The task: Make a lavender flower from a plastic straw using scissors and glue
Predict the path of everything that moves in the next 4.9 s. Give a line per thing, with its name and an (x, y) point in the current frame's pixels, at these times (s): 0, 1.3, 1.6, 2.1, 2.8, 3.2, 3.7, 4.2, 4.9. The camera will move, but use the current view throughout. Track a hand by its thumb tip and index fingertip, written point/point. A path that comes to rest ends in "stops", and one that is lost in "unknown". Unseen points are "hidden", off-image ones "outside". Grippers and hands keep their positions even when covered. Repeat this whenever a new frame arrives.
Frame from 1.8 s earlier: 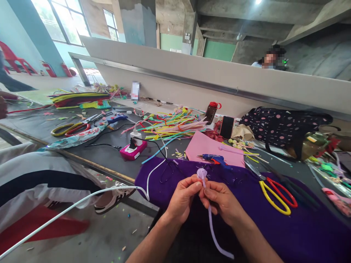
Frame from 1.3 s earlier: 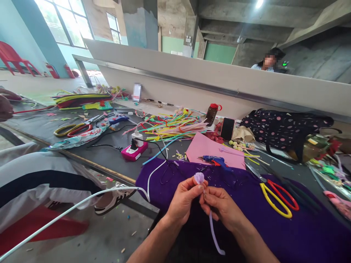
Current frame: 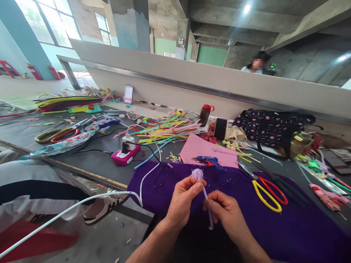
lavender pipe-cleaner flower with stem: (198, 176) (201, 181) (205, 184) (202, 181) (204, 190) (207, 195) (207, 195) (208, 197) (194, 178)
left hand: (203, 185)/(203, 184) (207, 192)/(203, 193) (208, 193)/(205, 194) (208, 195)/(206, 185) (207, 198)/(207, 185) (208, 202)/(212, 186) (208, 202)/(211, 184) (207, 202)/(211, 187) (196, 184)/(195, 175)
right hand: (206, 201)/(206, 209) (212, 189)/(212, 201) (211, 190)/(209, 193) (207, 197)/(207, 202) (210, 200)/(209, 203) (219, 189)/(216, 187) (214, 192)/(212, 194) (214, 190)/(215, 195) (261, 188)/(261, 192)

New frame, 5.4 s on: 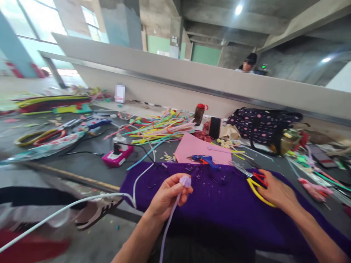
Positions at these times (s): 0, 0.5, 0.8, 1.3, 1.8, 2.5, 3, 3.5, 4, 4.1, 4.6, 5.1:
lavender pipe-cleaner flower with stem: (185, 183) (180, 190) (177, 191) (173, 198) (175, 198) (174, 198) (174, 199) (177, 198) (177, 202) (177, 202) (171, 194) (171, 193)
scissors with one red and one yellow handle: (254, 180) (253, 192) (225, 207) (210, 217) (205, 216) (204, 216) (204, 216) (206, 216) (207, 216) (207, 216) (205, 214) (203, 214)
left hand: (184, 185)/(188, 179) (176, 192)/(185, 186) (173, 194)/(180, 189) (170, 203)/(176, 195) (172, 203)/(179, 196) (172, 202)/(178, 198) (172, 201)/(176, 199) (172, 203)/(179, 198) (173, 202)/(179, 198) (174, 202)/(178, 198) (167, 195)/(174, 192) (167, 194)/(171, 196)
right hand: (260, 185)/(259, 171) (246, 198)/(254, 177) (223, 233)/(221, 188) (212, 239)/(206, 201) (205, 231)/(201, 199) (203, 229)/(200, 198) (206, 224)/(200, 199) (206, 230)/(202, 200) (207, 228)/(203, 200) (207, 228)/(202, 201) (206, 226)/(201, 200) (203, 227)/(200, 200)

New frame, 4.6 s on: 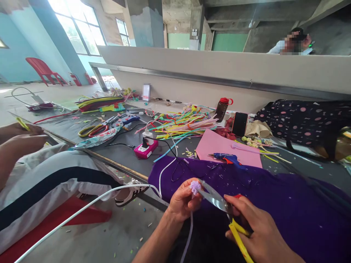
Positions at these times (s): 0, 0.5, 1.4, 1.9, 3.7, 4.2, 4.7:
lavender pipe-cleaner flower with stem: (195, 188) (195, 188) (200, 189) (201, 187) (206, 170) (215, 169) (230, 169)
scissors with one red and one yellow handle: (231, 216) (229, 216) (239, 210) (233, 216) hidden (297, 209) (297, 209)
left hand: (192, 189)/(198, 187) (192, 188)/(195, 191) (197, 192)/(199, 185) (201, 192)/(200, 183) (208, 177)/(203, 164) (216, 179)/(211, 166) (230, 180)/(233, 181)
right hand: (231, 228)/(226, 200) (228, 228)/(225, 199) (234, 222)/(233, 195) (232, 229)/(230, 200) unknown

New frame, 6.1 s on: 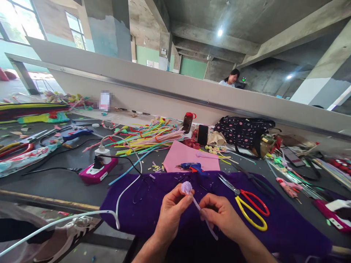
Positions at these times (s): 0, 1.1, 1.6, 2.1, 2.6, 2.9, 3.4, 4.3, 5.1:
lavender pipe-cleaner flower with stem: (187, 188) (182, 186) (202, 155) (200, 159) (202, 156) (202, 157) (201, 157) (201, 157) (204, 156)
left hand: (191, 196)/(191, 194) (187, 192)/(191, 191) (198, 208)/(197, 191) (189, 210)/(190, 198) (189, 207)/(191, 199) (188, 207)/(190, 199) stops
right hand: (199, 212)/(202, 216) (197, 208)/(199, 213) (217, 163)/(215, 164) (215, 163)/(215, 164) (214, 161)/(215, 158) (214, 161)/(214, 158) unknown

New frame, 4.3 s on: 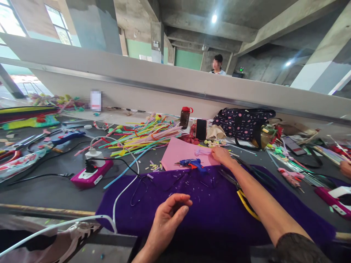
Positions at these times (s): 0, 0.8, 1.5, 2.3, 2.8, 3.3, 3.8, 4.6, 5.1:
left hand: (187, 206)/(188, 199) (188, 207)/(189, 200) (187, 208)/(189, 201) (189, 211)/(193, 204) (195, 217)/(200, 215) (195, 218)/(200, 218) (195, 218)/(200, 218) (197, 225)/(202, 222) (197, 225)/(202, 225)
right hand: (212, 154)/(213, 151) (216, 155)/(216, 151) (215, 154)/(216, 151) (213, 178)/(213, 177) (211, 169)/(210, 165) (214, 170)/(213, 167) (214, 174)/(213, 171) (188, 185)/(187, 186) (193, 180)/(192, 183)

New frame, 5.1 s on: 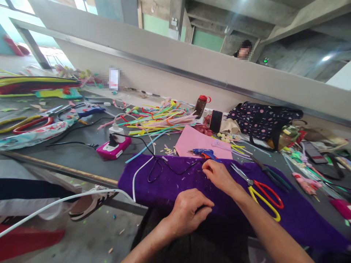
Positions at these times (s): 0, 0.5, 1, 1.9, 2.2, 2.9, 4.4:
left hand: (209, 209)/(214, 209) (209, 210)/(214, 210) (209, 211)/(213, 211) (210, 213)/(213, 212) (210, 213)/(213, 212) (212, 220)/(217, 220) (173, 213)/(173, 221)
right hand: (205, 169)/(204, 171) (201, 165)/(200, 167) (185, 164)/(186, 162) (190, 173)/(188, 176) (186, 179)/(184, 180) (178, 192)/(176, 194) (171, 197)/(172, 202)

